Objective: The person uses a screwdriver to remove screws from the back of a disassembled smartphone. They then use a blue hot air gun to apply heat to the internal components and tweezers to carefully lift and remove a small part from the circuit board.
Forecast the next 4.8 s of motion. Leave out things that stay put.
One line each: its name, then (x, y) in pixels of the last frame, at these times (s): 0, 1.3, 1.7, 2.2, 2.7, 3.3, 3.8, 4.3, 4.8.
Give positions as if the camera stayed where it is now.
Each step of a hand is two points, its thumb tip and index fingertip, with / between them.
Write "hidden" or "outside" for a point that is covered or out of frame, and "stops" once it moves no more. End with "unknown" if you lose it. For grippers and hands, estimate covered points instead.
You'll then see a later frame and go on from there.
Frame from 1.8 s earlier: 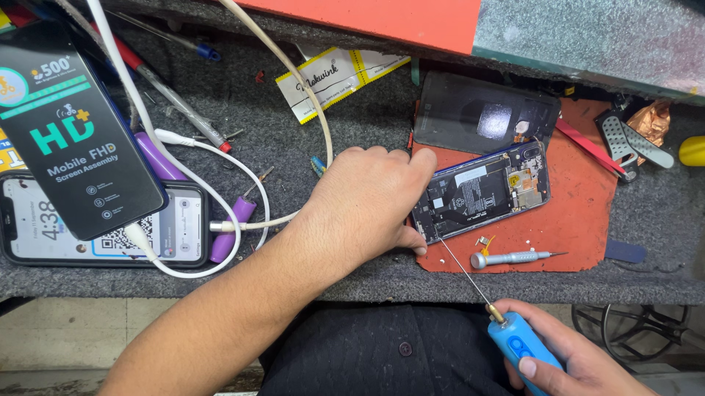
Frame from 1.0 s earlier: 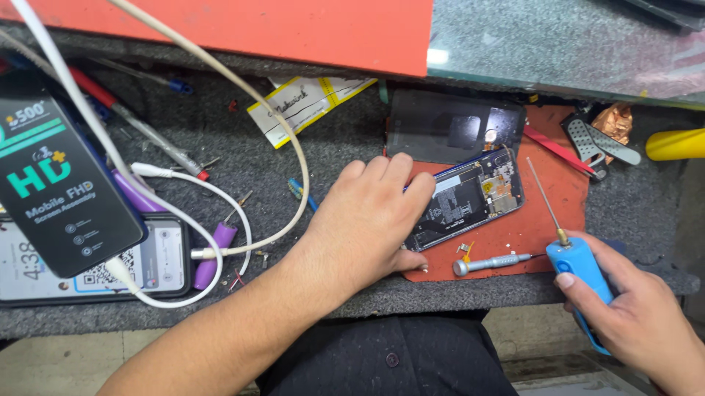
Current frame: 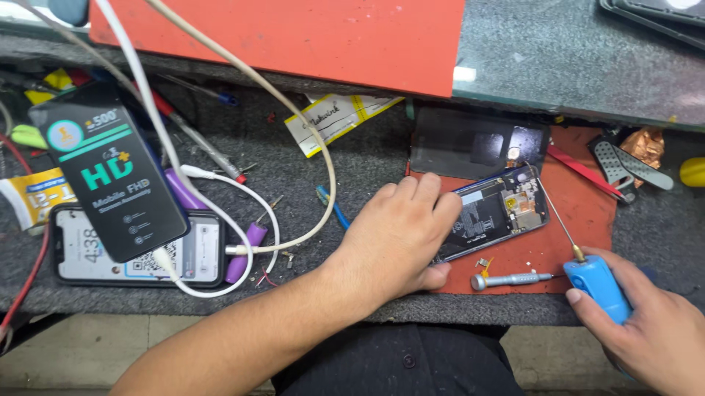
blue handheld tool with thin metal rod: (598, 286) (595, 293) (596, 296) (616, 291) (654, 261) (660, 261) (667, 261) stops
red tweezers: (584, 172) (584, 172) (584, 172) (584, 172) (584, 172) (583, 173) (577, 213) (604, 297) (577, 288)
opened smartphone with exposed circuit board: (485, 213) (478, 215) (480, 214) (479, 216) (464, 218) stops
left hand: (439, 275)/(441, 214) (434, 281)/(432, 214) (435, 279)/(433, 214) (432, 278)/(434, 214) (413, 270)/(428, 202) (431, 269)/(446, 198) (438, 276)/(460, 210) (460, 254)/(473, 210) (459, 256)/(473, 214)
right hand: (573, 294)/(590, 255) (570, 298)/(586, 274) (571, 300)/(589, 275) (589, 297)/(604, 260) (630, 268)/(659, 236) (609, 196)/(613, 176) (573, 252)/(586, 224) (549, 272)/(568, 259) (532, 258)/(552, 261)

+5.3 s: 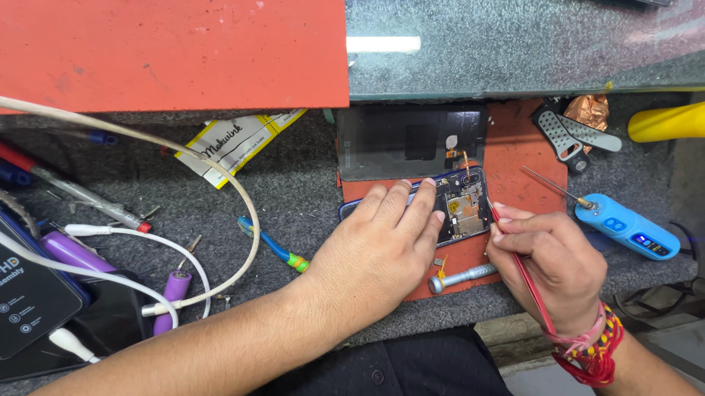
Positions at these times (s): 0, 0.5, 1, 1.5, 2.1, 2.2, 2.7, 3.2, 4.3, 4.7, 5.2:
red tweezers: (521, 267) (517, 263) (532, 267) (524, 268) (541, 254) (541, 255) (542, 255) (520, 247) (541, 244) (534, 236) (533, 243)
right hand: (489, 235)/(501, 237) (483, 232)/(498, 233) (500, 238)/(518, 239) (490, 239)/(498, 239) (494, 220)/(519, 227) (496, 223)/(524, 230) (496, 222)/(517, 229) (490, 218)/(495, 222) (498, 211)/(523, 218) (493, 208)/(512, 212) (492, 210)/(514, 216)

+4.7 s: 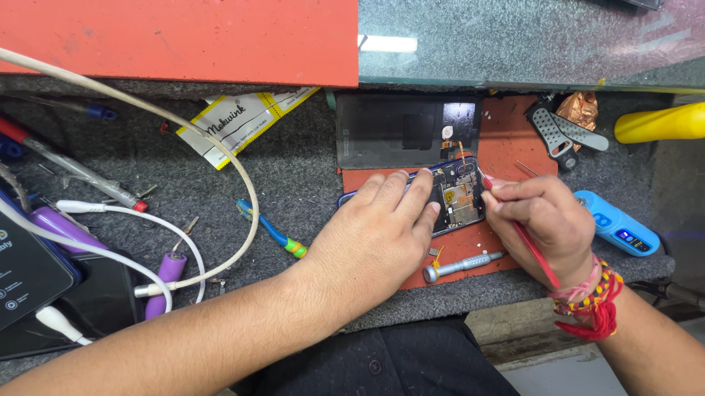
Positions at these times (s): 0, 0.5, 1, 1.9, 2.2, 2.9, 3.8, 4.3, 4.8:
red tweezers: (522, 232) (521, 239) (523, 236) (524, 227) (531, 219) (505, 287) (501, 165) (526, 164) (493, 171)
left hand: (420, 243)/(428, 199) (421, 244)/(428, 198) (418, 241)/(426, 199) (422, 241)/(426, 199) (414, 237)/(426, 199) (422, 248)/(433, 218) (406, 257)/(399, 255) stops
right hand: (484, 204)/(502, 208) (483, 206)/(504, 212) (484, 204)/(507, 212) (482, 195)/(499, 201) (490, 192)/(514, 197) (457, 263)/(485, 266) (480, 168)/(493, 162) (501, 165)/(506, 169) (481, 174)/(488, 167)

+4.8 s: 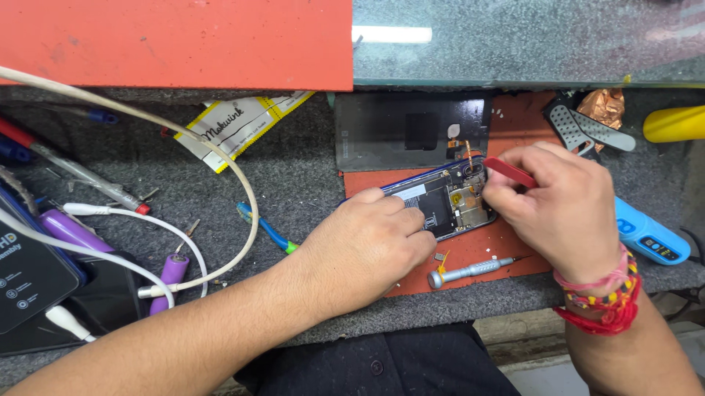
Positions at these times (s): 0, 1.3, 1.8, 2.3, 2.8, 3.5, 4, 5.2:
red tweezers: (508, 172) (572, 211) (528, 242) (576, 207) (562, 216) (552, 213) (542, 222) (547, 228)
left hand: (409, 258)/(408, 254) (439, 227)/(438, 203) (424, 223)/(419, 217) (430, 227)/(407, 223) (426, 275)/(424, 226) (422, 240)/(417, 219) stops
right hand: (495, 174)/(503, 167) (514, 214)/(534, 208) (479, 237)/(499, 233) (526, 184)/(553, 178) (509, 180)/(541, 196) (504, 178)/(535, 189) (500, 179)/(526, 194) (533, 165)/(538, 164)

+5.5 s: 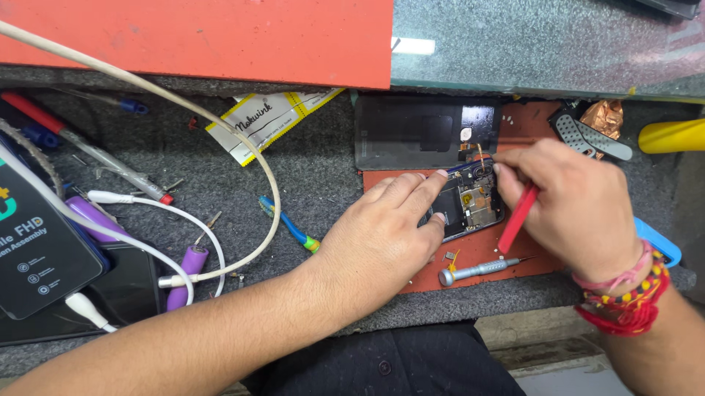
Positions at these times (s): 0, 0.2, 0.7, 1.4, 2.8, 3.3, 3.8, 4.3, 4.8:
red tweezers: (520, 213) (497, 198) (523, 202) (613, 234) (565, 233) (564, 237) (560, 231) (559, 236) (560, 230)
right hand: (498, 172)/(501, 162) (498, 175)/(506, 173) (501, 173)/(517, 171) (573, 195)/(557, 204) (517, 200)/(541, 214) (515, 204)/(538, 217) (516, 198)/(536, 211) (515, 202)/(537, 216) (513, 199)/(531, 210)

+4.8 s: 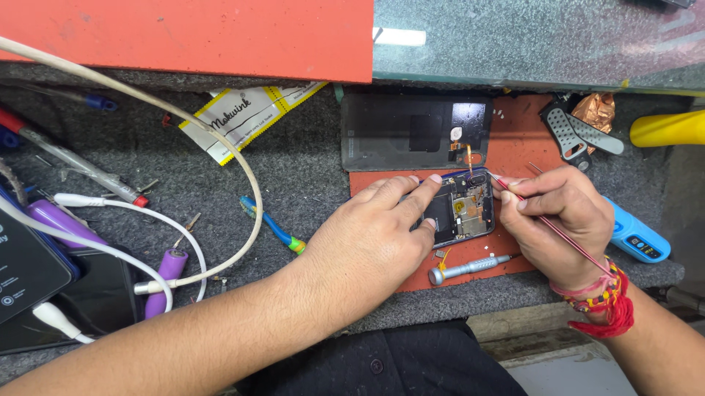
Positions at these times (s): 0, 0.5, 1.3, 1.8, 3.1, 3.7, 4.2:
red tweezers: (551, 225) (552, 229) (559, 207) (597, 201) (643, 206) (562, 251) (562, 226)
right hand: (505, 195)/(522, 206) (504, 196)/(528, 207) (511, 189)/(531, 192) (545, 168)/(567, 173) (600, 171)/(575, 196) (506, 222)/(523, 228) (509, 202)/(526, 208)

